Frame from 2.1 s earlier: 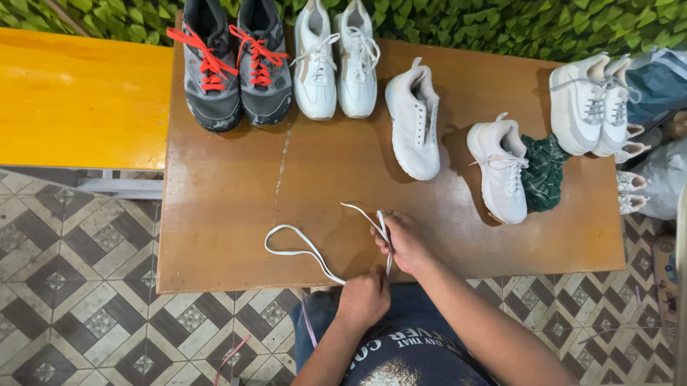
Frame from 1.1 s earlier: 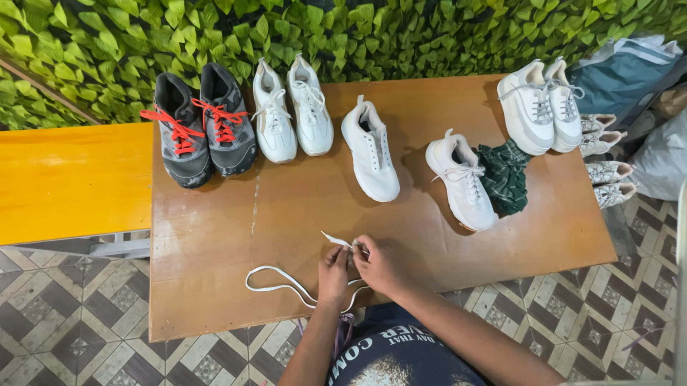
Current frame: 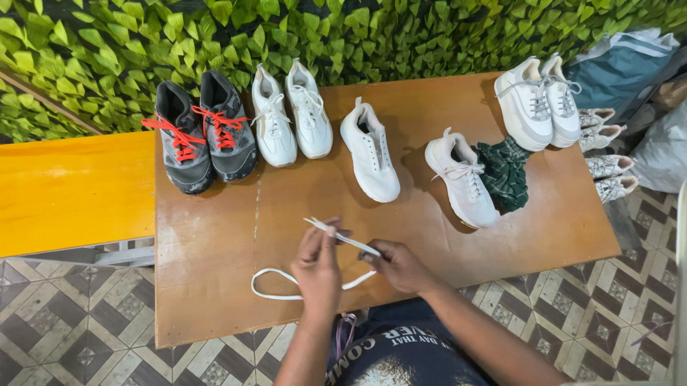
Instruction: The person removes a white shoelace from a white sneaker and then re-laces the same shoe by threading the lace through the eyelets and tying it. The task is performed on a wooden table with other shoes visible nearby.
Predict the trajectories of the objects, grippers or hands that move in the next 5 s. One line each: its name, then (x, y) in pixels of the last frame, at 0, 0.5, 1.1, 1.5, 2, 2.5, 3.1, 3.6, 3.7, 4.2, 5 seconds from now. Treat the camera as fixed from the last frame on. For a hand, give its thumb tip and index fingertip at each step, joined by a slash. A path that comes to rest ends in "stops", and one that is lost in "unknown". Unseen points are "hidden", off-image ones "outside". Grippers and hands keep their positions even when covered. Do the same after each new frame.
white shoelace: (349, 281) (376, 236) (377, 226) (394, 227) (381, 228) (386, 227) (397, 232) (387, 232) (385, 231) (388, 234) (337, 268)
green plaid cloth: (503, 174) (503, 174) (503, 174) (503, 174) (503, 174) (503, 174) (507, 172) (533, 185) (489, 200) (301, 247) (449, 243)
left hand: (331, 232)/(340, 226) (301, 267)/(306, 264) (299, 275)/(295, 268) (296, 272)/(294, 263) (297, 270)/(297, 266) (301, 272)/(301, 267) (302, 272)/(301, 268) (303, 279)/(301, 270) (306, 281)/(304, 273) (306, 285)/(307, 276) (226, 287)/(231, 282)
right hand: (366, 258)/(360, 258) (419, 231)/(418, 230) (405, 237)/(412, 212) (338, 270)/(337, 262) (326, 269)/(323, 265) (342, 264)/(341, 251) (507, 186)/(527, 172) (549, 206)/(558, 190) (509, 222)/(524, 206) (321, 283)/(307, 257) (459, 264)/(462, 244)

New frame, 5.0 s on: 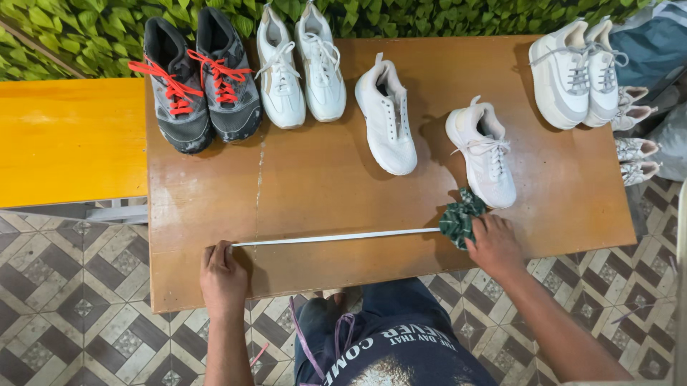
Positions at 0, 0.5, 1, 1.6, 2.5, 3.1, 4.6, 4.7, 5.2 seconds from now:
white shoelace: (343, 237) (311, 224) (324, 234) (352, 223) (349, 222) (346, 224) (426, 216) (426, 213) (382, 212)
white sneaker with open eyelets: (386, 118) (386, 118) (386, 118) (386, 118) (386, 118) (386, 118) (393, 165) stops
green plaid cloth: (462, 219) (542, 218) (538, 144) (542, 155) stops
left hand: (227, 250)/(232, 245) (259, 250)/(261, 246) (364, 271)/(367, 265) (386, 243)/(383, 241) (350, 254)/(344, 254) (379, 248)/(372, 245) (419, 219)/(400, 191) (426, 219)/(403, 195) (417, 239)/(419, 242)
right hand: (468, 240)/(473, 220) (544, 219)/(554, 213) (532, 162)/(563, 140) (396, 246)/(394, 243) (394, 204)/(398, 163) (387, 245)/(383, 240) (457, 223)/(453, 228) (444, 233)/(442, 238) (418, 245)/(413, 244)

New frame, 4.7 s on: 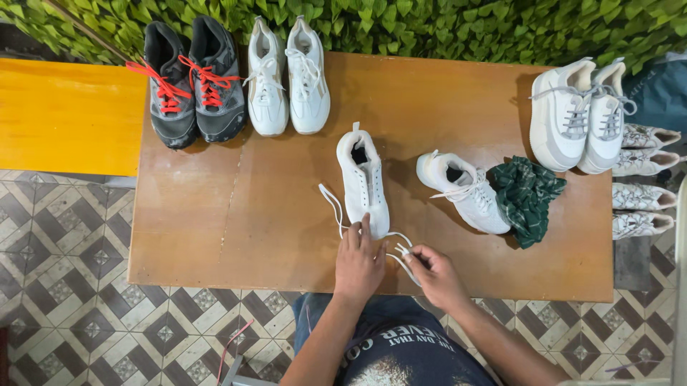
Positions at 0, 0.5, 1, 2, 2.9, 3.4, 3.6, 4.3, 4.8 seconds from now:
white shoelace: (392, 236) (340, 229) (345, 254) (340, 243) (287, 234) (294, 232) (300, 232) (303, 229) (303, 227)
left hand: (384, 243)/(365, 216) (366, 263)/(370, 265) (300, 254)/(317, 256) (271, 238)/(269, 236) (343, 225)/(340, 214) (365, 208)/(361, 201) (374, 211)/(369, 196) (383, 201)/(375, 202) (378, 219)/(373, 213)
right hand: (406, 259)/(404, 263) (370, 267)/(366, 266) (394, 246)/(391, 249) (494, 205)/(494, 199) (387, 204)/(392, 199) (386, 209)/(395, 197) (385, 213)/(394, 199) (386, 216)/(389, 203) (379, 217)/(381, 215)

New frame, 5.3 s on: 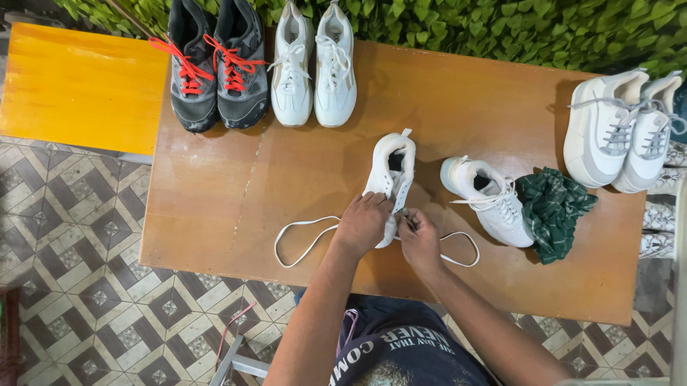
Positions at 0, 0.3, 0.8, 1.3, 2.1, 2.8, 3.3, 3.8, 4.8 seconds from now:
left hand: (387, 218)/(388, 212) (388, 224)/(392, 214) (391, 220)/(391, 214) (387, 220)/(388, 211) (385, 224)/(381, 216) (385, 219)/(378, 208) (387, 212)/(378, 210) (379, 206)/(372, 207) (375, 213)/(371, 210)
right hand: (399, 216)/(397, 216) (402, 217)/(401, 218) (402, 218)/(401, 219) (400, 222)/(406, 213) (392, 227)/(393, 211) (393, 221)/(394, 212) (396, 219)/(397, 208) (388, 217)/(387, 206) (386, 218)/(385, 213)

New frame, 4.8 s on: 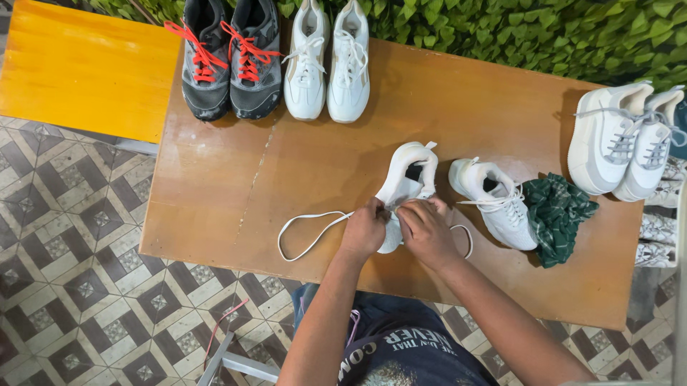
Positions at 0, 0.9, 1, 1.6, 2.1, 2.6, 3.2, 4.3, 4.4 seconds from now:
white shoelace: (320, 216) (323, 215) (321, 215) (324, 215) (361, 213) (341, 214) (362, 227) (339, 220) (336, 215)
white sneaker with open eyelets: (405, 193) (407, 193) (406, 193) (405, 193) (396, 192) (383, 186) (386, 187) (375, 184) (373, 182)
left hand: (385, 213)/(381, 210) (383, 212)/(385, 212) (383, 215)/(386, 212) (385, 213)/(383, 213) (349, 205)/(350, 202) (294, 203)/(296, 201) (299, 217)/(302, 216) (275, 225)/(278, 223) (260, 226)/(262, 225)
right hand: (398, 217)/(398, 213) (396, 216)/(396, 210) (395, 215)/(398, 207) (378, 261)/(404, 229) (394, 249)/(412, 219) (408, 237)/(430, 215) (449, 223)/(450, 186) (412, 214)/(429, 183) (412, 210)/(429, 178)

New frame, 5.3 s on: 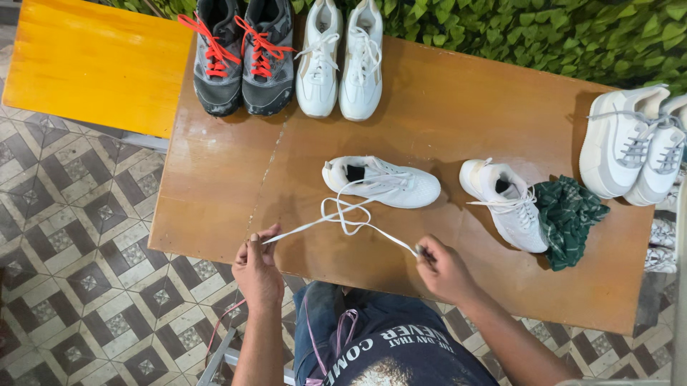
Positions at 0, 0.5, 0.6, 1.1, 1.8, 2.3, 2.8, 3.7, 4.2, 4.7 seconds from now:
white shoelace: (343, 214) (435, 176) (445, 157) (452, 164) (437, 169) (432, 196) (375, 212) (444, 209) (431, 190) (425, 195)
white sneaker with open eyelets: (382, 183) (382, 183) (382, 183) (386, 191) (394, 191) stops
left hand: (250, 237)/(265, 246) (314, 224)/(313, 245) (317, 222)/(315, 238) (334, 229)/(321, 232) (393, 218)/(392, 210) (354, 218)/(353, 212) (302, 212)/(300, 211) (331, 188)/(325, 186) (459, 223)/(460, 207) (455, 229)/(450, 213)
right hand: (420, 260)/(422, 259) (667, 253)/(655, 248) (673, 259)/(663, 255) outside (406, 265)/(419, 251) (400, 238)/(424, 211) (401, 239)/(426, 213) (544, 226)/(529, 226) (469, 225)/(470, 231) (455, 203)/(443, 209)

